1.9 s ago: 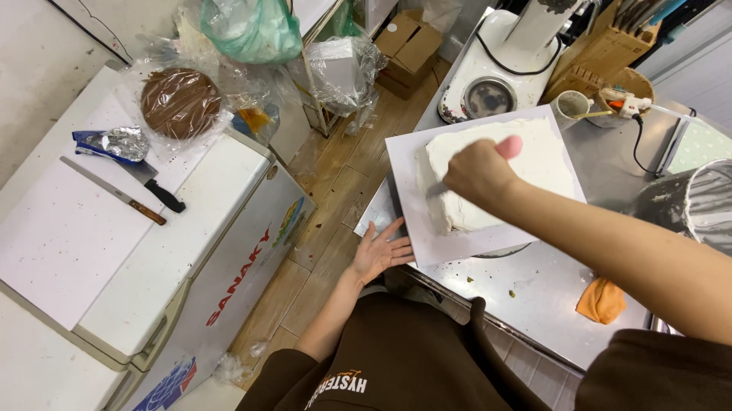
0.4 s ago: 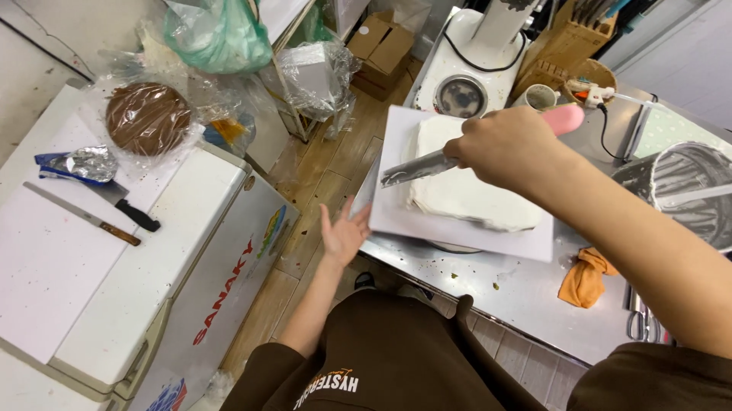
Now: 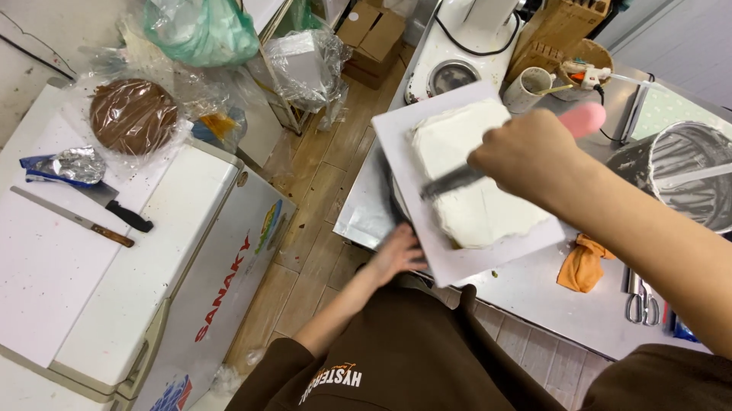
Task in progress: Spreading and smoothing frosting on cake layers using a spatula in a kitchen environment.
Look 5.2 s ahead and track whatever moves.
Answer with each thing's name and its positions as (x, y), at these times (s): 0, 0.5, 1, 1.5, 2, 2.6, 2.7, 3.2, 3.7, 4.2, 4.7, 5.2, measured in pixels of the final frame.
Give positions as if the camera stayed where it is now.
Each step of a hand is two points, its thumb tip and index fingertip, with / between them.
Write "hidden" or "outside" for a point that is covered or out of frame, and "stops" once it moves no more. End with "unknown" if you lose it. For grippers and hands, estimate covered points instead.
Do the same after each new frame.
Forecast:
metal icing spatula with pink handle: (486, 167) (467, 203) (460, 169) (462, 194) (458, 161) (441, 185) (436, 185) (451, 128) (438, 200) (428, 187) (448, 205) (419, 176)
rectangular white frosted cake on board: (475, 175) (478, 177) (481, 181) (484, 178) (478, 186) (471, 183) (475, 182) (470, 194) (474, 194) (474, 186) stops
round metal cake turntable: (399, 200) (398, 181) (398, 181) (398, 181) (398, 181) (399, 157) (403, 151) hidden hidden hidden hidden hidden
left hand: (402, 226)/(412, 222) (410, 239)/(411, 231) (422, 252)/(420, 237) (421, 251)/(421, 239) (409, 247)/(411, 238) (381, 217)/(383, 209) (380, 211)/(383, 204) (377, 232)/(389, 234) (367, 253)/(382, 236) (413, 267)/(416, 256) (398, 250)/(401, 241) (398, 252)/(402, 242)
right hand: (506, 164)/(501, 167) (487, 206)/(489, 206) (473, 176)/(476, 176) (475, 185)/(480, 188) (471, 167)/(475, 169) (456, 183)/(462, 185) (455, 188)/(460, 189) (462, 144)/(474, 134) (454, 194)/(461, 194) (441, 185)/(444, 184) (461, 203)/(467, 204) (437, 181)/(442, 182)

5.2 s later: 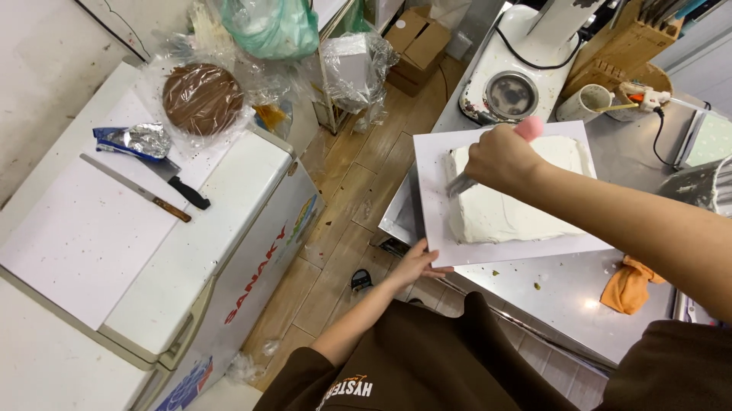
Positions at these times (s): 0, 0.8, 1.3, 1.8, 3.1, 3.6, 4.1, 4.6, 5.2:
metal icing spatula with pink handle: (478, 169) (457, 156) (474, 191) (479, 147) (518, 169) (515, 133) (496, 133) (500, 142) (516, 175)
rectangular white frosted cake on board: (518, 191) (511, 188) (510, 184) (513, 185) (506, 179) (509, 176) (514, 177) (516, 177) (520, 175)
left hand: (436, 248)/(439, 239) (436, 257)/(440, 246) (421, 234)/(425, 224) (422, 234)/(427, 223) (455, 236)/(449, 224) (454, 256)/(453, 242) (457, 256)/(457, 243) stops
right hand: (496, 176)/(501, 177) (475, 158)/(481, 160) (489, 187)/(496, 189) (493, 154)/(499, 157) (537, 169)/(539, 172) (530, 136)/(531, 136) (518, 140)/(523, 132) (520, 147)/(523, 141) (528, 163)/(536, 163)

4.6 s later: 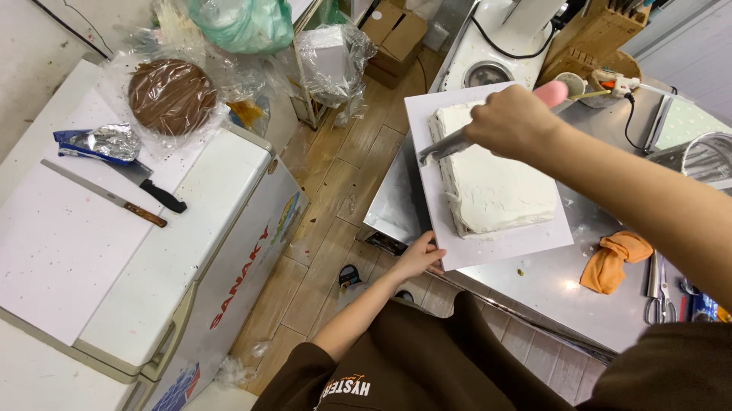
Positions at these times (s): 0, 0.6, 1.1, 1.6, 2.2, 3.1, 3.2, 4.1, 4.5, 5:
metal icing spatula with pink handle: (475, 135) (492, 167) (455, 112) (458, 109) (550, 189) (721, 270) (720, 263) (599, 221) (563, 220) (567, 216)
rectangular white frosted cake on board: (493, 169) (497, 167) (482, 168) (484, 174) (482, 168) (478, 169) (481, 172) (489, 156) (497, 159) (492, 166)
round metal cake turntable: hidden hidden hidden hidden hidden (536, 217) (536, 222) (472, 229) (464, 228) (444, 223)
left hand: (444, 250)/(443, 236) (443, 249)/(443, 237) (441, 252)/(441, 236) (442, 254)/(441, 236) (423, 244)/(423, 234) (410, 235)/(401, 229) (427, 246)/(419, 240) (397, 202)/(393, 192) (400, 197)/(387, 184) (434, 207)/(411, 201)
right hand: (495, 139)/(497, 133) (503, 155)/(510, 154) (470, 118)/(473, 116) (473, 114)/(476, 113) (580, 210)/(553, 185) (714, 287)/(699, 277) (716, 275)/(701, 265) (595, 252)/(604, 232) (573, 253)/(575, 231) (576, 248)/(576, 227)

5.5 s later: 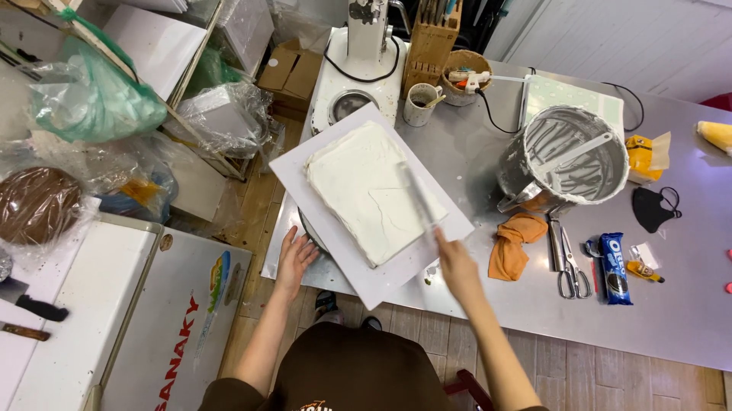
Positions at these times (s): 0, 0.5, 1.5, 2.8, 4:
metal icing spatula with pink handle: (430, 221) (448, 201) (443, 195) (368, 253) (411, 202)
rectangular white frosted cake on board: (372, 196) (373, 198) (362, 202) (350, 195) (356, 182)
round metal cake turntable: (311, 231) (303, 197) (321, 152) (388, 147) (410, 228)
left hand: (297, 239)/(295, 227) (270, 233)/(296, 226) (245, 246)/(284, 236) (234, 244)/(279, 228) (249, 248)/(295, 237)
right hand: (441, 252)/(437, 230) (456, 232)/(452, 214) (450, 226)/(445, 210) (402, 263)/(389, 248) (429, 228)/(422, 216)

